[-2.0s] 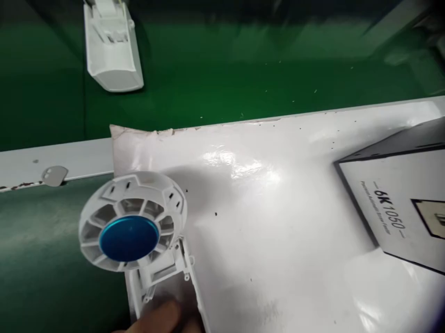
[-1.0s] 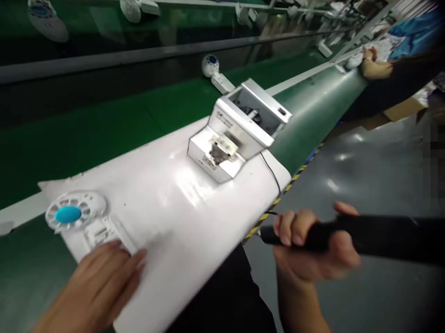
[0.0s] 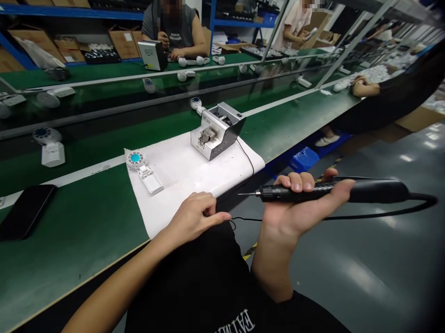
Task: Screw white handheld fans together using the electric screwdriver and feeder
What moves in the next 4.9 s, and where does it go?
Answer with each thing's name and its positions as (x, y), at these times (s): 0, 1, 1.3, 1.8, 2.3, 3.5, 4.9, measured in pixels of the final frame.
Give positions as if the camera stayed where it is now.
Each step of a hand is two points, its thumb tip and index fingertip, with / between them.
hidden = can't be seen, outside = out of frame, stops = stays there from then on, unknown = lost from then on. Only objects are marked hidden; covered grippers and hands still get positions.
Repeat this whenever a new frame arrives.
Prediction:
black electric screwdriver: (330, 191) (290, 145) (279, 134) (255, 112) (235, 99) (224, 91) (226, 91)
left hand: (231, 213)/(214, 215) (243, 163)/(242, 163) (236, 153)/(233, 156) (212, 133)/(211, 136) (180, 128)/(178, 137) (178, 112)/(181, 115) (182, 109)/(185, 113)
right hand: (356, 179)/(331, 175) (299, 130)/(289, 137) (286, 121)/(278, 127) (258, 97)/(252, 105) (239, 84)/(231, 90) (225, 77)/(216, 85) (227, 76)/(222, 82)

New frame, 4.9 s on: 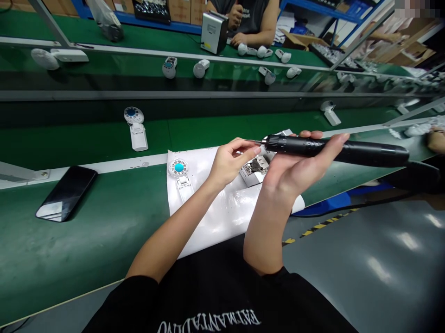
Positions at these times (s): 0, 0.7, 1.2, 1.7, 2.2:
black electric screwdriver: (334, 150) (331, 151) (326, 150) (322, 149) (322, 150)
right hand: (347, 134)/(334, 137) (339, 134)/(330, 138) (335, 134)/(326, 141) (333, 134)/(321, 140) (339, 138)/(320, 141)

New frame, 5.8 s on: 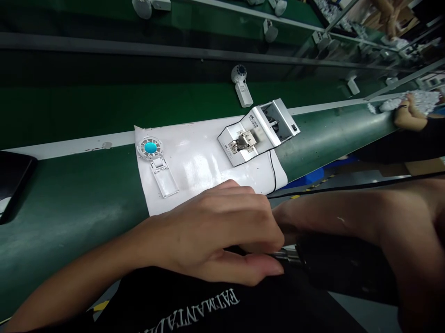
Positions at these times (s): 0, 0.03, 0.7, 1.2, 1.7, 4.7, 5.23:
black electric screwdriver: hidden hidden hidden hidden (305, 158) (283, 154) (283, 154)
white handheld fan with blue center: (158, 165) (158, 165) (158, 165) (158, 165) (161, 161) (171, 159) (171, 159)
left hand: (287, 277)/(269, 262) (288, 279)/(270, 260) (258, 250)/(263, 270) (135, 109)/(136, 126) (179, 195)/(175, 193) unknown

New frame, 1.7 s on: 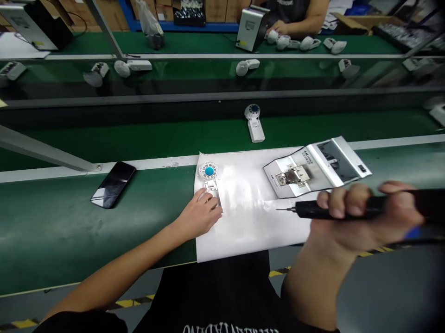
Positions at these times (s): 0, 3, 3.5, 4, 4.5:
black electric screwdriver: (382, 206) (344, 195) stops
white handheld fan with blue center: (210, 183) (222, 184) stops
right hand: (402, 199)/(386, 197) (284, 206)/(275, 199) (287, 208)/(279, 204) (360, 187)/(361, 183) unknown

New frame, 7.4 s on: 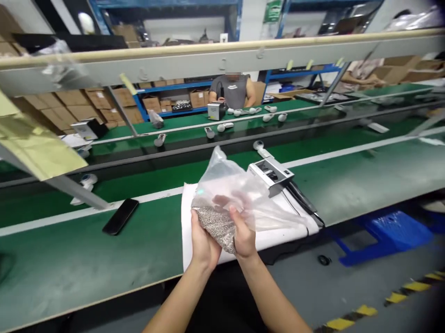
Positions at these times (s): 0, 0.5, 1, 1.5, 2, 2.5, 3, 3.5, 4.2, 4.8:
clear plastic bag of screws: (224, 203) (294, 108) (267, 105) (263, 107) (267, 105) (272, 106) (284, 100) (285, 100) (282, 102) (281, 102)
left hand: (194, 207)/(213, 199) (222, 151)/(225, 154) (234, 126)/(231, 128) (240, 119)/(237, 122) (245, 115)/(243, 117) (247, 115)/(245, 117) (251, 112)/(249, 114) (251, 112)/(249, 114) (251, 110)/(251, 113) (256, 109)/(255, 112)
right hand: (231, 204)/(232, 193) (296, 151)/(289, 147) (274, 147)/(275, 153) (274, 146)/(271, 153) stops

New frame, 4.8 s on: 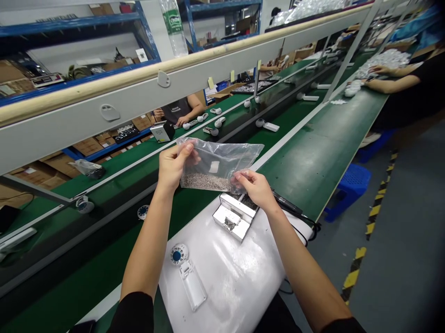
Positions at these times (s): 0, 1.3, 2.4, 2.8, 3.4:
clear plastic bag of screws: (216, 166) (212, 167) (231, 172) stops
left hand: (195, 144)/(196, 143) (184, 148)/(187, 150) (207, 148)/(210, 151) (206, 145)/(209, 148) (202, 145)/(204, 148)
right hand: (236, 174)/(233, 177) (237, 174)/(233, 176) (255, 182)/(251, 185) stops

